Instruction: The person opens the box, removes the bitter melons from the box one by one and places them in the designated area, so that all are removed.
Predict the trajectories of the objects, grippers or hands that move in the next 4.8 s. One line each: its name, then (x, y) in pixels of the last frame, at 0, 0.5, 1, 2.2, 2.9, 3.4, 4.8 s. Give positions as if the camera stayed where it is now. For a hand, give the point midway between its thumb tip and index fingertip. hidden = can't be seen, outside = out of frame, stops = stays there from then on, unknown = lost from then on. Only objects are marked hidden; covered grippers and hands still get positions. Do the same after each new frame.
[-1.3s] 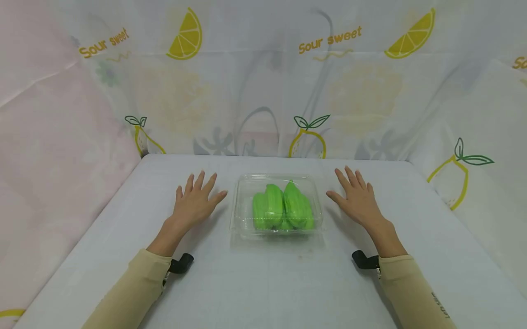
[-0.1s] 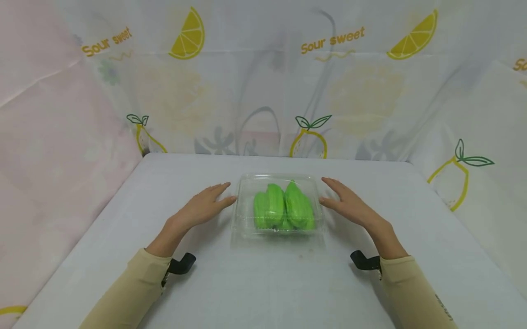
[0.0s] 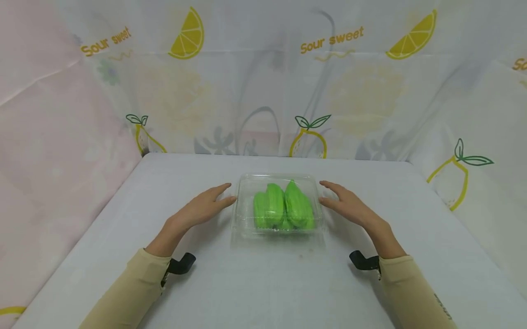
left hand: (227, 191) (231, 193) (231, 192) (231, 195) (232, 204) stops
right hand: (316, 190) (314, 194) (314, 193) (314, 199) (316, 206) stops

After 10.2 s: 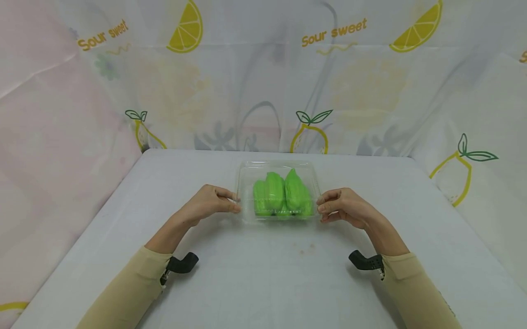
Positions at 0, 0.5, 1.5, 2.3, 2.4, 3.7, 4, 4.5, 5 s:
left hand: (236, 205) (235, 206) (234, 204) (234, 204) (234, 203) (234, 192) stops
right hand: (314, 209) (314, 208) (317, 211) (316, 195) (316, 194) (318, 193) (318, 193) (318, 189) (322, 178)

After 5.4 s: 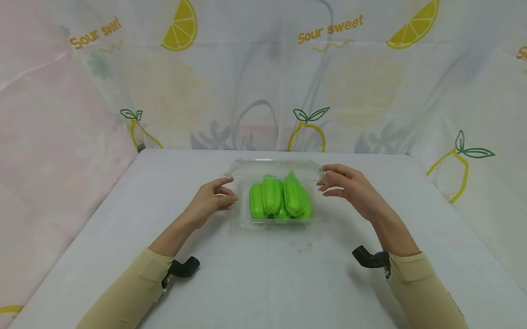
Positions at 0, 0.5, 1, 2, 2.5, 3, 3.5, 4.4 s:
right hand: (320, 172) (321, 164) (320, 164) (316, 159) (313, 160) (309, 165) (309, 169) (307, 173)

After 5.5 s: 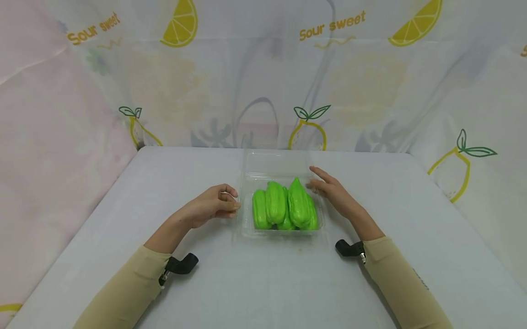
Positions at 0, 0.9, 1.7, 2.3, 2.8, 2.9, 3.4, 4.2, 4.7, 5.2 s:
green bitter melon with pointed tip: (299, 203) (299, 203) (299, 203) (299, 203) (297, 202) (297, 202) (300, 194) (305, 175) (315, 168) (324, 168)
right hand: (307, 173) (316, 164) (301, 176) (290, 193) (286, 200) (286, 200) (293, 194) (302, 177) (313, 169) (322, 167)

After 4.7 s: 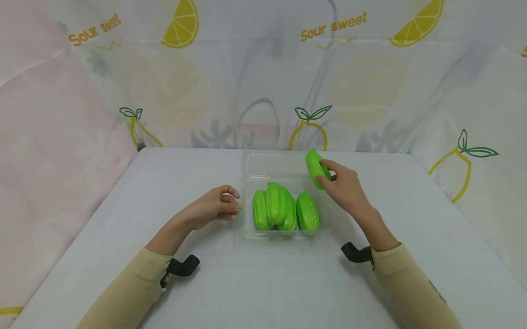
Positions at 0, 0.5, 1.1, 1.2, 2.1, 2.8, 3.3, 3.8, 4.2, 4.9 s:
green bitter melon with pointed tip: (318, 169) (327, 169) (326, 178) (326, 178) (321, 178) stops
right hand: (315, 169) (324, 168) (324, 176) (323, 176) (323, 174) (316, 169) (303, 174) (285, 186) (274, 193) (264, 202)

